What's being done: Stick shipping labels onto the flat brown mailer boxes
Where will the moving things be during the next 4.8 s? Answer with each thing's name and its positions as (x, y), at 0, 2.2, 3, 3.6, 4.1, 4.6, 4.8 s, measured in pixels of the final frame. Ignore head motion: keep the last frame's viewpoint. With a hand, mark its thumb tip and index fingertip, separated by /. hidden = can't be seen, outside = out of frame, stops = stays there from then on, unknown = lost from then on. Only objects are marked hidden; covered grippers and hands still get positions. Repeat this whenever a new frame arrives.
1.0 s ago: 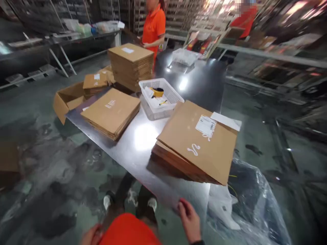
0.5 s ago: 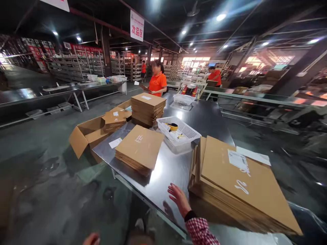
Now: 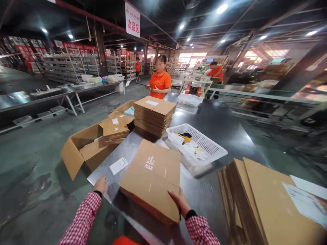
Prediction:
strip of white shipping labels: (119, 165) (132, 158) (110, 159) (107, 155) (107, 160) hidden hidden
white label slip with backing: hidden hidden (117, 150) (117, 150) (131, 148) (112, 160) (112, 162)
stack of flat brown mailer boxes: (152, 182) (148, 170) stops
flat brown mailer box: (152, 175) (148, 167) stops
left hand: (109, 180)/(108, 179) (131, 158)/(132, 157) (108, 154)/(109, 153) (108, 153)/(107, 159) (108, 148)/(112, 150) (117, 150)/(118, 154) (116, 152)/(117, 155)
right hand: (170, 189)/(172, 181) (163, 146)/(161, 148) (118, 147)/(120, 149) (122, 140)/(124, 142) (138, 140)/(140, 144) (129, 147)/(128, 151) (126, 156)/(125, 156)

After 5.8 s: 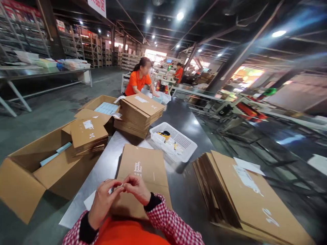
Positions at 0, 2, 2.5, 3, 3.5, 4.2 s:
strip of white shipping labels: (90, 201) (99, 203) (102, 215) (107, 237) outside (102, 215)
white label slip with backing: (118, 189) (161, 150) stops
left hand: (123, 187)/(122, 188) (98, 215)/(95, 209) unknown
right hand: (122, 185)/(124, 187) (180, 198)/(180, 197) unknown

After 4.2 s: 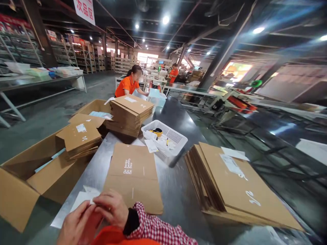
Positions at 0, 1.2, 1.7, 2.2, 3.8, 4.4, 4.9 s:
strip of white shipping labels: (88, 208) hidden (108, 210) (112, 209) hidden (103, 210) (88, 202)
flat brown mailer box: (133, 177) (133, 177) (133, 177) (133, 177) (147, 185) (184, 209) (160, 203)
white shipping label: hidden hidden (134, 166) (135, 167) (148, 165) (174, 186) (157, 184)
right hand: (94, 214)/(91, 203) (130, 175)/(124, 181) (134, 158)/(134, 159) (133, 162)/(139, 153) (182, 189)/(179, 185) (213, 214)/(211, 208) (177, 203)/(180, 200)

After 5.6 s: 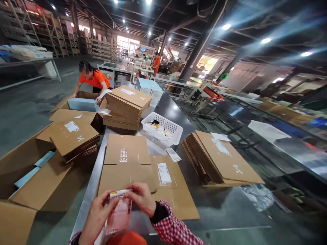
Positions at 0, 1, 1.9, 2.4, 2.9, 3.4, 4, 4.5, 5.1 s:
strip of white shipping labels: (118, 213) (123, 198) (128, 202) (130, 190) (118, 191) (118, 190) (117, 188) (124, 189) (117, 189)
flat brown mailer box: (127, 164) (127, 164) (166, 182) (169, 187) stops
white shipping label: (120, 206) (129, 150) (163, 163) (165, 173) (162, 166) stops
white shipping label: hidden hidden hidden hidden (119, 187) (119, 191) (117, 188) (129, 152) (129, 154)
white shipping label: hidden hidden hidden hidden hidden hidden hidden (129, 184) (123, 184)
left hand: (118, 197)/(117, 193) (113, 195)/(115, 193) (117, 193)/(120, 184) (120, 185)/(125, 178) (118, 189)/(116, 172) (119, 177)/(118, 178) (115, 173)/(111, 171) (114, 189)/(117, 188) (107, 188)/(109, 188)
right hand: (123, 194)/(123, 194) (128, 151)/(132, 138) (190, 176)/(187, 174) (174, 174)/(179, 171) (124, 189)/(121, 189) (126, 172)/(123, 174) (121, 169)/(118, 174) (129, 149)/(130, 143) (144, 151)/(147, 150)

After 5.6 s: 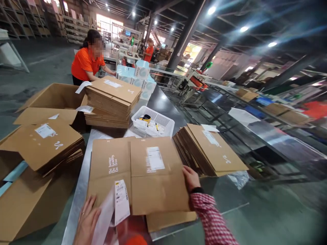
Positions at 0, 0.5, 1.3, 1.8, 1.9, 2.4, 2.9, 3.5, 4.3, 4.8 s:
strip of white shipping labels: (115, 208) (113, 210) (106, 212) (122, 209) (120, 210) (111, 210) (112, 216) (108, 218) (108, 217) (113, 204)
flat brown mailer box: (159, 175) (163, 186) (166, 183) (166, 183) (166, 183) (166, 183) (166, 183) hidden hidden hidden
flat brown mailer box: (110, 174) (110, 174) (110, 174) (110, 174) (110, 174) (118, 172) (152, 176) (166, 185) (167, 179) (167, 179)
white shipping label: (155, 159) (160, 171) (160, 168) (160, 168) (160, 168) (160, 168) hidden hidden hidden hidden
white shipping label: (122, 201) (121, 203) (107, 199) (119, 156) (119, 157) (118, 158) (149, 158) (159, 168) stops
white shipping label: hidden hidden hidden (129, 207) (126, 205) (118, 198) (119, 212) (117, 200) (107, 211) (123, 152)
left hand: (98, 210)/(102, 206) (97, 212)/(100, 208) (103, 194)/(102, 193) (104, 211)/(105, 209) (104, 210)/(106, 211) (96, 211)/(101, 210) (95, 211)/(98, 207) (96, 211)/(98, 205) (99, 201)/(95, 202) (101, 209)/(101, 207)
right hand: (182, 168)/(180, 167) (157, 175)/(158, 165) (110, 186)/(111, 187) (120, 153)/(120, 144) (118, 158)/(120, 143) (135, 153)/(139, 150) (175, 164)/(174, 158) (154, 174)/(157, 161) (109, 191)/(106, 193) (123, 147)/(125, 142)

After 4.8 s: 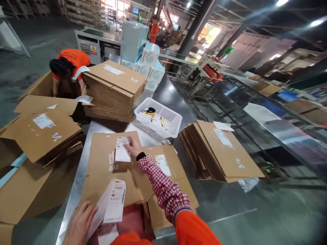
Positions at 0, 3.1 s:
white shipping label: (123, 149) (165, 157)
white shipping label: (115, 201) (130, 154)
left hand: (96, 210)/(97, 206) (94, 222)/(98, 211)
right hand: (123, 144)/(125, 139) (134, 147)/(135, 145)

